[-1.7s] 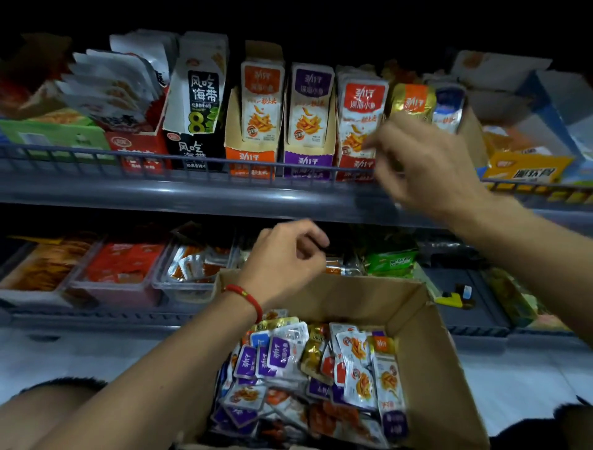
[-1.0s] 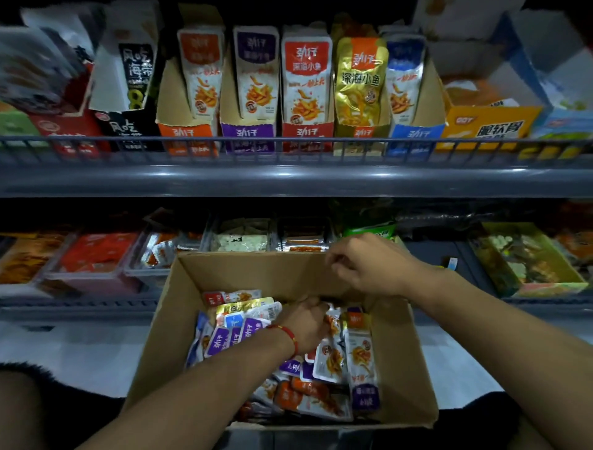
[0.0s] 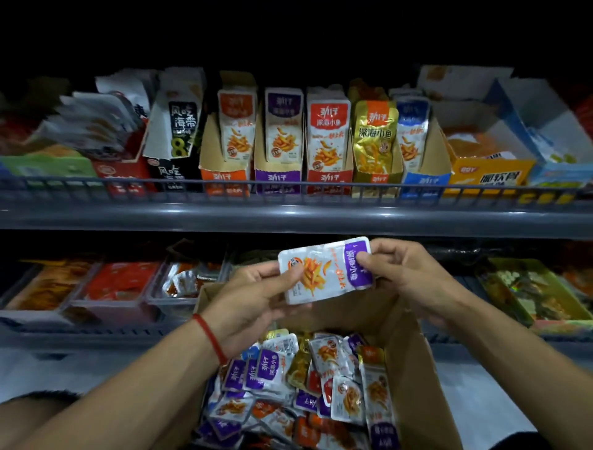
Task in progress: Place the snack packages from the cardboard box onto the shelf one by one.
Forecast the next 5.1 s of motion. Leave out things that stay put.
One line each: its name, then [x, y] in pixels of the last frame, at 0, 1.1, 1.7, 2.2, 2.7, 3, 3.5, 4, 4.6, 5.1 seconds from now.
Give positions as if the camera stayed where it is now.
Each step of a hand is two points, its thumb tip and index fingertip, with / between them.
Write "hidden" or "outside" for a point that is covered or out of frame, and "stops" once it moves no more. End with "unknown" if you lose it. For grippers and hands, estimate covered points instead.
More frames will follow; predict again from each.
purple and white snack packet: [326, 270] [280, 132] stops
gold snack packet: [372, 356] [372, 356] [372, 356] [372, 356] [372, 356] [371, 352] [340, 314] [349, 260] [398, 141] [374, 138]
left hand: [302, 274]/[309, 272] [288, 205]/[282, 169] [285, 207]/[283, 172] [292, 274]/[307, 248] [358, 360]/[361, 352] [360, 347]/[361, 349] [336, 303]/[330, 290] [329, 276]/[332, 264] [320, 240]/[315, 223] [301, 247]/[301, 226]
right hand: [360, 258]/[356, 264] [273, 101]/[274, 90] [280, 101]/[283, 87] [313, 192]/[312, 188] [364, 283]/[360, 283] [370, 271]/[364, 272] [342, 292]/[343, 293] [377, 251]/[367, 242] [429, 120]/[424, 118] [387, 119]/[386, 106]

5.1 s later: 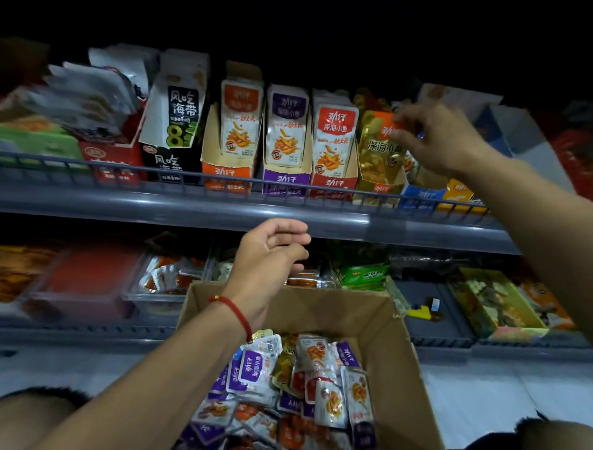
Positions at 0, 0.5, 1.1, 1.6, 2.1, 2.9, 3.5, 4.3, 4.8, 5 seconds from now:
purple and white snack packet: [359, 405] [359, 405] [359, 405] [359, 405] [330, 337] [299, 187] [286, 124] [286, 129] stops
left hand: [304, 251]/[306, 230] [300, 256]/[305, 233] [311, 358]/[321, 358] [348, 390]/[345, 366] [314, 335]/[317, 327] [265, 203]/[270, 201] [218, 191]/[218, 179] [223, 200]/[221, 187] [234, 207]/[233, 197] [256, 232]/[259, 225]
right hand: [394, 131]/[393, 119] [388, 145]/[393, 108] [354, 297]/[342, 293] [358, 291]/[349, 290] [363, 302]/[356, 302] [336, 165]/[334, 175] [287, 93]/[293, 84] [291, 115]/[298, 100] [296, 111]/[296, 82] [312, 135]/[307, 119]

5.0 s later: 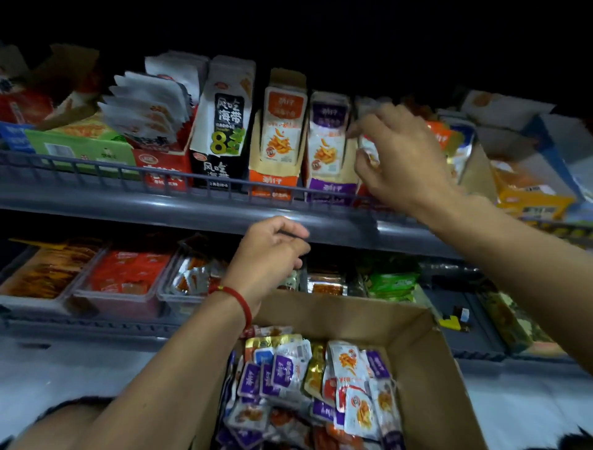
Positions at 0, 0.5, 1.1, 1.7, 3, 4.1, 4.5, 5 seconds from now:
red and white snack packet: [342, 390] [342, 390] [340, 363] [362, 288] [381, 152] stops
purple and white snack packet: [289, 370] [289, 370] [289, 370] [289, 370] [289, 370] [289, 370] [291, 375] [338, 354]
left hand: [305, 244]/[308, 237] [330, 365]/[329, 372] [344, 369]/[335, 361] [338, 288]/[336, 286] [307, 253]/[305, 237] [289, 376]/[296, 368] [287, 390]/[289, 352] [326, 348]/[326, 334]
right hand: [365, 147]/[360, 130] [388, 320]/[379, 309] [390, 314]/[383, 313] [397, 294]/[388, 294] [395, 128]/[402, 104] [382, 344]/[369, 333] [387, 339]/[374, 329] [367, 344]/[354, 319]

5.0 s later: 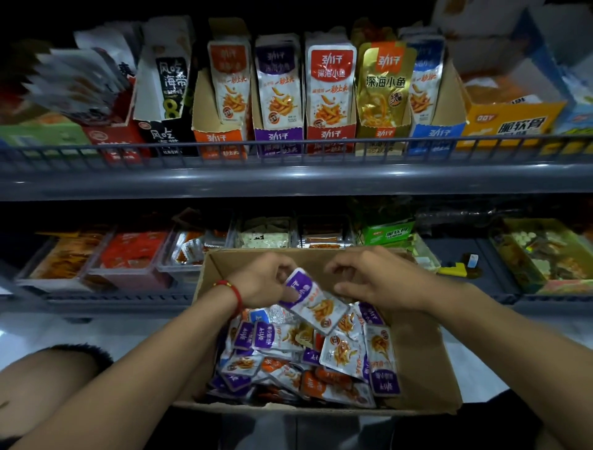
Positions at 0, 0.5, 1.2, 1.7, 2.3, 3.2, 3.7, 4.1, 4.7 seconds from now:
purple and white snack packet: [313, 301] [327, 231] [293, 117] [271, 74] [275, 87] stops
purple and white snack packet: [342, 354] [342, 354] [342, 354] [342, 354] [342, 354] [342, 354] [342, 354] [343, 353] [330, 288]
left hand: [299, 296]/[299, 283] [319, 269]/[320, 254] [239, 160]/[256, 154] [236, 173]/[239, 160] [233, 178]/[239, 166] [233, 183]/[238, 170] [279, 240]/[281, 234] [335, 346]/[337, 328] [313, 290]/[308, 275]
right hand: [333, 287]/[321, 266] [342, 235]/[347, 217] [334, 102]/[329, 105] [282, 38]/[289, 33] [281, 73]/[284, 33] [282, 67]/[288, 35] [309, 167]/[311, 160] [354, 268]/[350, 266] [360, 275]/[365, 266]

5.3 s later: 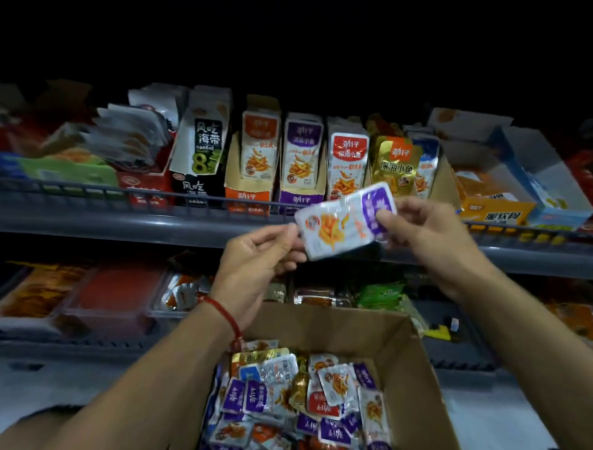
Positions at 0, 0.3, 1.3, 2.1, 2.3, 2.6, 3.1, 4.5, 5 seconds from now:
purple and white snack packet: [346, 221] [319, 119] [301, 153] [302, 155] [302, 155] [302, 155] [302, 155] hidden hidden
purple and white snack packet: [338, 383] [338, 383] [338, 383] [338, 383] [336, 385] [329, 386] [331, 344] [306, 159] [301, 157]
left hand: [295, 233]/[300, 232] [270, 221]/[269, 214] [268, 236]/[265, 223] [326, 362]/[330, 361] [326, 387]/[330, 377] [327, 397]/[329, 364] [323, 350]/[321, 346] [272, 252]/[274, 241] [277, 261]/[277, 250]
right hand: [380, 215]/[373, 215] [335, 102]/[340, 93] [313, 125]/[313, 104] [372, 302]/[366, 301] [378, 312]/[372, 312] [376, 305]/[371, 306] [365, 338]/[373, 334] [309, 136]/[313, 119] [315, 122]/[312, 102]

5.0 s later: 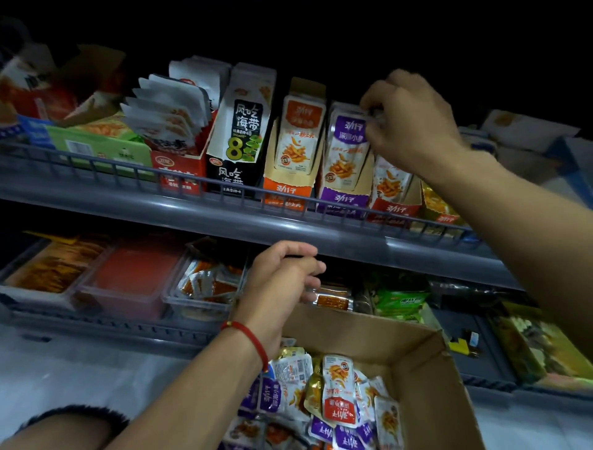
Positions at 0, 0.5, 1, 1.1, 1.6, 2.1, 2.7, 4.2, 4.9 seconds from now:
red and white snack packet: [338, 391] [338, 391] [339, 392] [339, 392] [370, 366] [383, 313] [441, 143] [400, 166] [400, 166]
purple and white snack packet: hidden hidden hidden hidden [354, 404] [354, 404] [354, 404] [354, 404] [360, 381]
left hand: [317, 264]/[317, 251] [332, 371]/[342, 371] [337, 428]/[346, 374] [340, 423]/[346, 393] [373, 344]/[369, 335] [371, 335]/[381, 304] [353, 287]/[350, 272] [325, 388]/[331, 387] [342, 383]/[348, 377]
right hand: [370, 114]/[370, 92] [405, 337]/[394, 330] [415, 337]/[402, 324] [415, 336]/[403, 324] [393, 341]/[383, 313] [410, 294]/[400, 292] [486, 117]/[484, 114] [395, 341]/[387, 338] [404, 333]/[396, 329]

